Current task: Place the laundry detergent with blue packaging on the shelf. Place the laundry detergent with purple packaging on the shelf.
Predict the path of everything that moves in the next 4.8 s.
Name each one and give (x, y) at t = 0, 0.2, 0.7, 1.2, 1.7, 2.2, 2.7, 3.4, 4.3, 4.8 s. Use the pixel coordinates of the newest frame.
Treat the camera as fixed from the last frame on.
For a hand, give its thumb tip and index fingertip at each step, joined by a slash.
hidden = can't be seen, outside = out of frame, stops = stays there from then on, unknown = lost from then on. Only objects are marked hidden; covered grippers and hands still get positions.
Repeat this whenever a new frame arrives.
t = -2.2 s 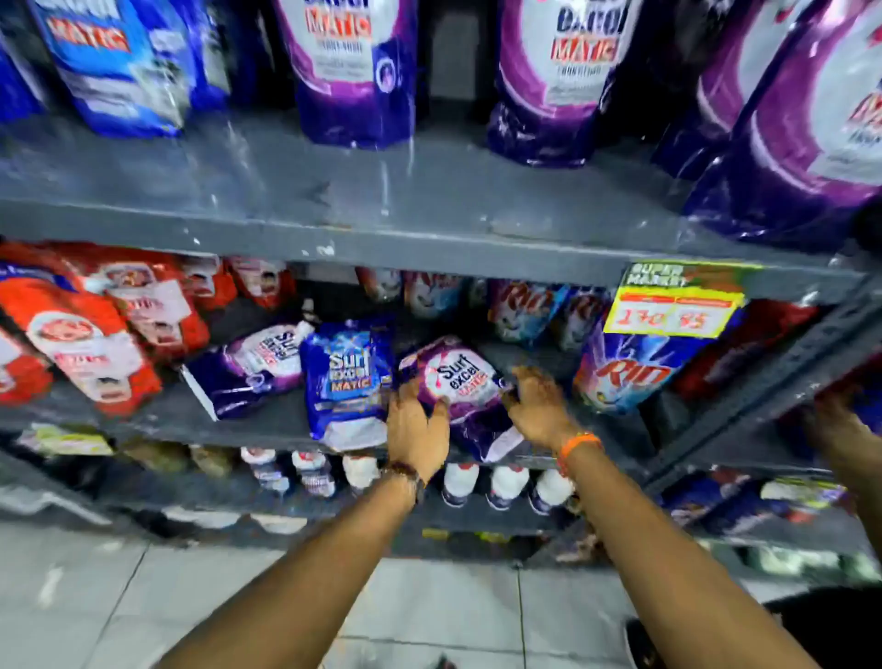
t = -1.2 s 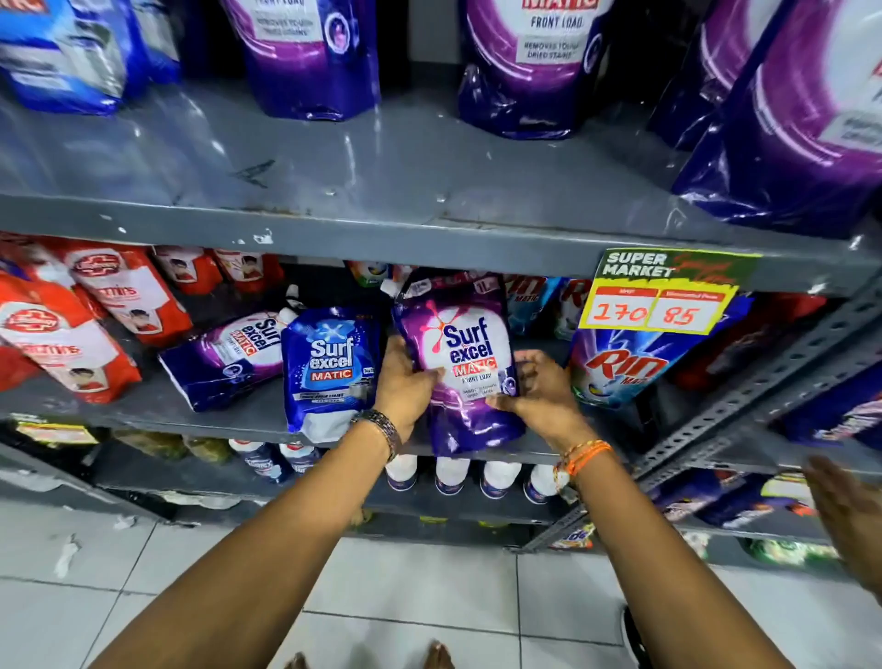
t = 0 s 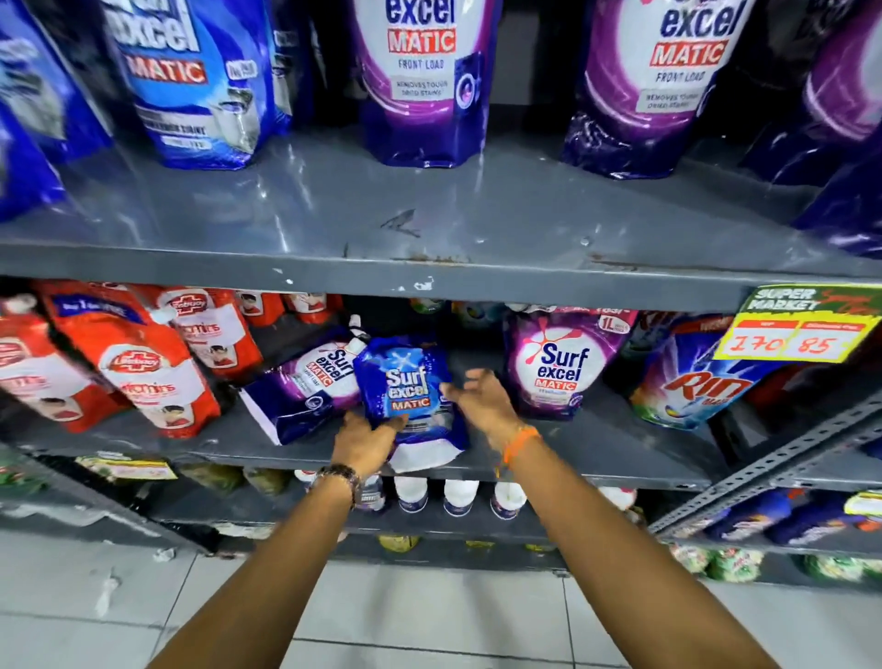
purple Surf Excel detergent pouch: (560, 360) (560, 360) (560, 360) (560, 360) (560, 360) (560, 360) (560, 360) (560, 360) (540, 354) (539, 390)
blue Surf Excel detergent pouch: (409, 400) (409, 402) (405, 398) (422, 348) (426, 354) (422, 345) stops
purple Surf Excel detergent pouch: (306, 386) (306, 386) (306, 386) (306, 386) (324, 383) (307, 396) (278, 368) (269, 340) (276, 317) (276, 317)
left hand: (407, 417)/(378, 413) (414, 417)/(387, 411) (402, 438)/(377, 395) (401, 373)/(379, 316) (341, 376)/(324, 353) (308, 404)/(294, 398) (281, 412)/(260, 373) (283, 382)/(241, 351) (513, 422)/(486, 354) (501, 438)/(483, 382)
right hand: (440, 385)/(465, 377) (423, 378)/(434, 386) (425, 406)/(440, 383) (446, 348)/(468, 313) (425, 403)/(446, 369) (335, 401)/(341, 391) (312, 380)/(348, 343) (314, 352)/(329, 327) (552, 404)/(569, 353) (554, 427)/(564, 389)

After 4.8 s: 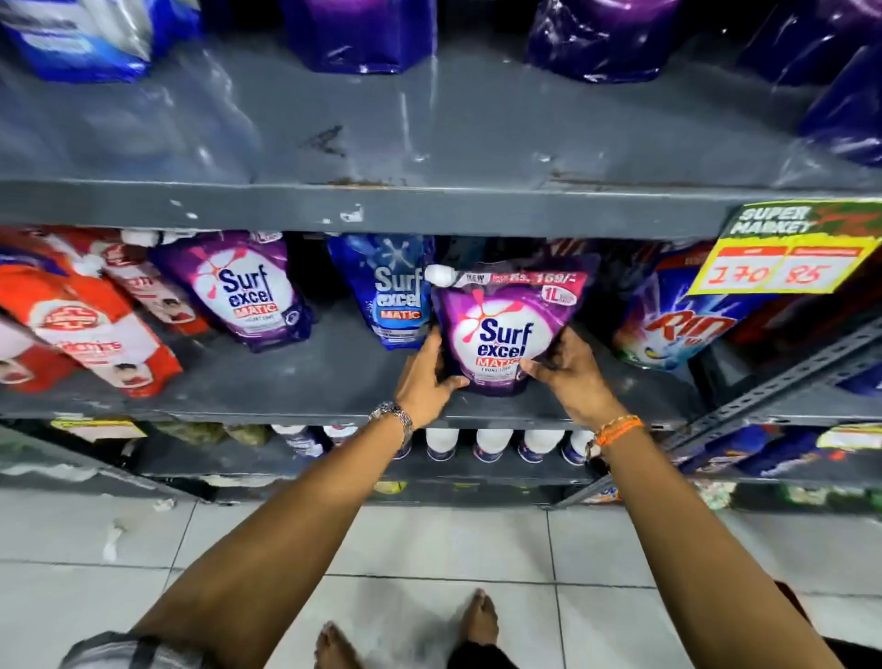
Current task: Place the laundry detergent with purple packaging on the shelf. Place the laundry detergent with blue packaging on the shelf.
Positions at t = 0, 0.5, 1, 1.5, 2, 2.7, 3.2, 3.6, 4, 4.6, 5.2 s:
purple Surf Excel detergent pouch: (503, 331) (275, 345) (194, 344) (180, 343) (180, 343) (180, 343) (180, 343) (180, 343) (180, 343) (180, 343) (212, 332)
blue Surf Excel detergent pouch: (391, 290) (391, 290) (391, 290) (391, 290) (380, 294) (317, 424) outside outside outside outside outside
left hand: (466, 382)/(446, 325) (272, 406)/(245, 344) (198, 405)/(165, 351) (312, 407)/(282, 352) (380, 352)/(340, 302) (306, 502)/(263, 392) outside outside outside (131, 385)/(67, 325) (209, 391)/(174, 337)
right hand: (520, 369)/(530, 328) (315, 372)/(316, 332) (242, 373)/(248, 329) (394, 322)/(416, 279) (405, 295)/(407, 280) (346, 421)/(348, 404) outside outside outside (175, 311)/(195, 281) (248, 338)/(262, 320)

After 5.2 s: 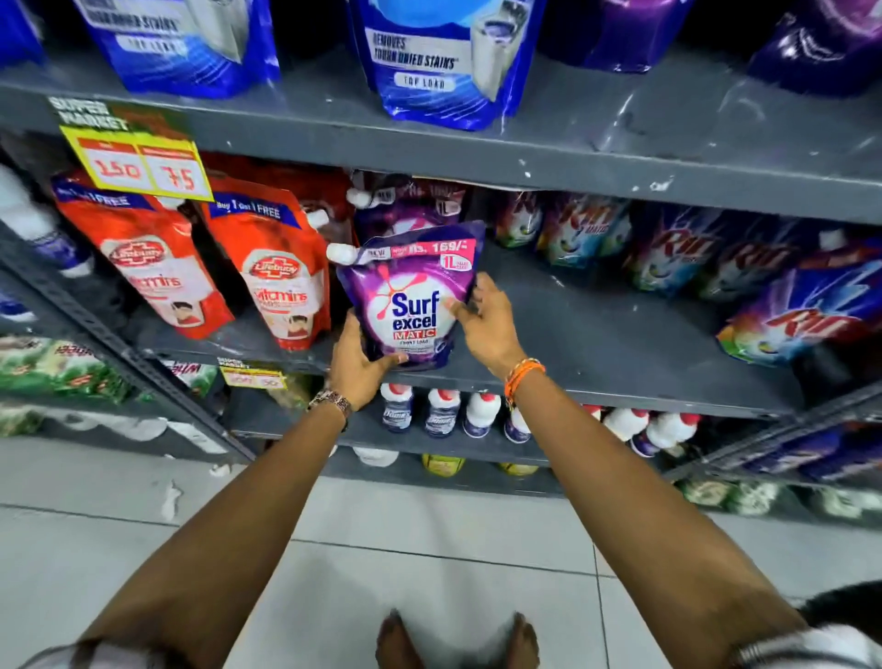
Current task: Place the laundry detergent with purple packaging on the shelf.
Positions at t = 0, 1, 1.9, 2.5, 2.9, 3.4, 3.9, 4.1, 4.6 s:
purple Surf Excel detergent pouch: (412, 301) outside outside outside stops
purple Surf Excel detergent pouch: (409, 204) (409, 204) (409, 204) (409, 204) (409, 254) (424, 308) (643, 392) outside outside
left hand: (411, 353)/(371, 304) (773, 139)/outside (736, 103)/outside (439, 332)/(384, 287) (418, 308)/(376, 263) (425, 363)/(390, 324) (615, 470)/(549, 387) (808, 431)/(777, 317) outside
right hand: (452, 307)/(459, 293) outside outside (547, 255)/(567, 234) (428, 263)/(431, 253) (449, 318)/(455, 314) (662, 399)/(661, 400) outside outside

